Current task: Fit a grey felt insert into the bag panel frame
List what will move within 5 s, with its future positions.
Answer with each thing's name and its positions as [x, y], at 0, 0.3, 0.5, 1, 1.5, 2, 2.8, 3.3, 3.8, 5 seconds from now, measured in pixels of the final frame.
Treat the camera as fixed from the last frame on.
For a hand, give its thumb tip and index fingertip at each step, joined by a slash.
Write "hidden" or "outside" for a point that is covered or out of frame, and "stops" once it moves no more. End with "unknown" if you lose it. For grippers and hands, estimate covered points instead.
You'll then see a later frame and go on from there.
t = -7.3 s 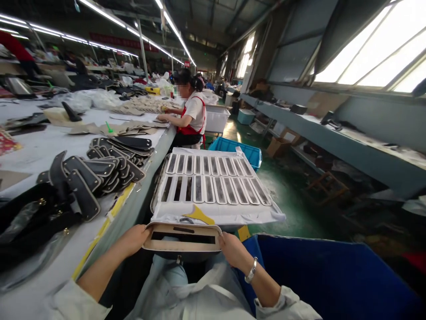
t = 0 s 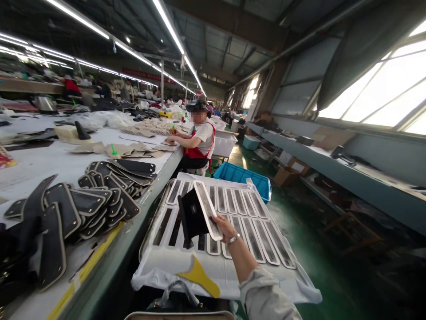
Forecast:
grey felt insert with white border and black lining: [207, 211] [203, 249] [185, 279] [187, 283] [190, 310] outside outside outside outside outside
right hand: [210, 216]/[207, 218] [222, 263]/[205, 245] [228, 311]/[202, 272] outside/[224, 267] outside/[219, 295] outside outside outside outside/[221, 290] outside

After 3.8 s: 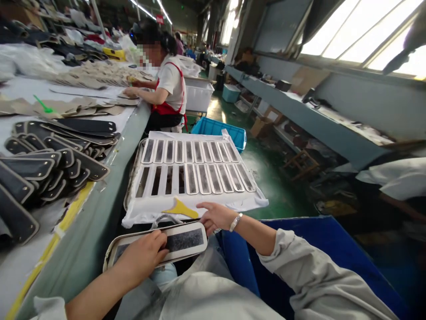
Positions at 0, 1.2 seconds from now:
left hand: [165, 248]/[163, 250] [176, 265]/[183, 243]
right hand: [197, 222]/[194, 208] [212, 236]/[198, 230]

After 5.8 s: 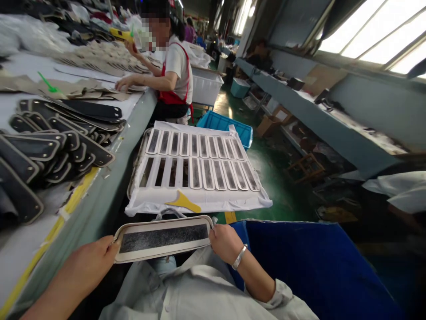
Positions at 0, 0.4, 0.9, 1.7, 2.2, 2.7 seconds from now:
black handbag shell with beige rim: [164, 241] [172, 238] stops
grey felt insert with white border and black lining: [164, 238] [172, 236] stops

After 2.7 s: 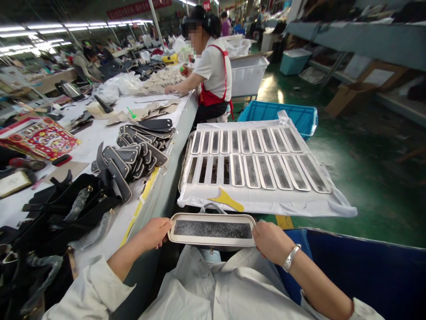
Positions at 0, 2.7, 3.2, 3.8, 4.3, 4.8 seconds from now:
black handbag shell with beige rim: [213, 232] [205, 233] [204, 234] [211, 227] stops
grey felt insert with white border and black lining: [213, 229] [205, 230] [204, 231] [211, 225] stops
right hand: [255, 235]/[257, 243] [256, 228]/[257, 242] [253, 225]/[257, 238] [245, 221]/[255, 231] stops

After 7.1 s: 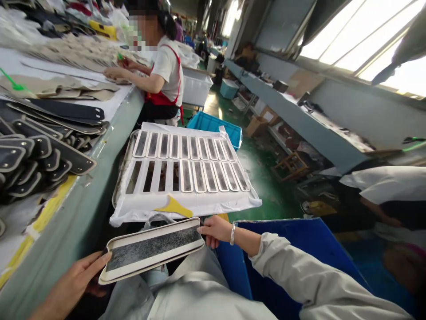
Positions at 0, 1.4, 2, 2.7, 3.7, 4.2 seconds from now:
black handbag shell with beige rim: [154, 253] [158, 268] [160, 269] [161, 274] [160, 272] [159, 267]
grey felt insert with white border and black lining: [154, 247] [158, 260] [160, 261] [161, 264] [160, 264] [159, 260]
left hand: [115, 255]/[111, 263] [132, 254]/[143, 241] [140, 248]/[149, 245] [131, 254]/[142, 253] [137, 244]/[141, 247] [152, 241]/[151, 242]
right hand: [195, 230]/[206, 236] [199, 246]/[196, 233] [198, 236]/[200, 239] [199, 241]/[201, 244] unknown

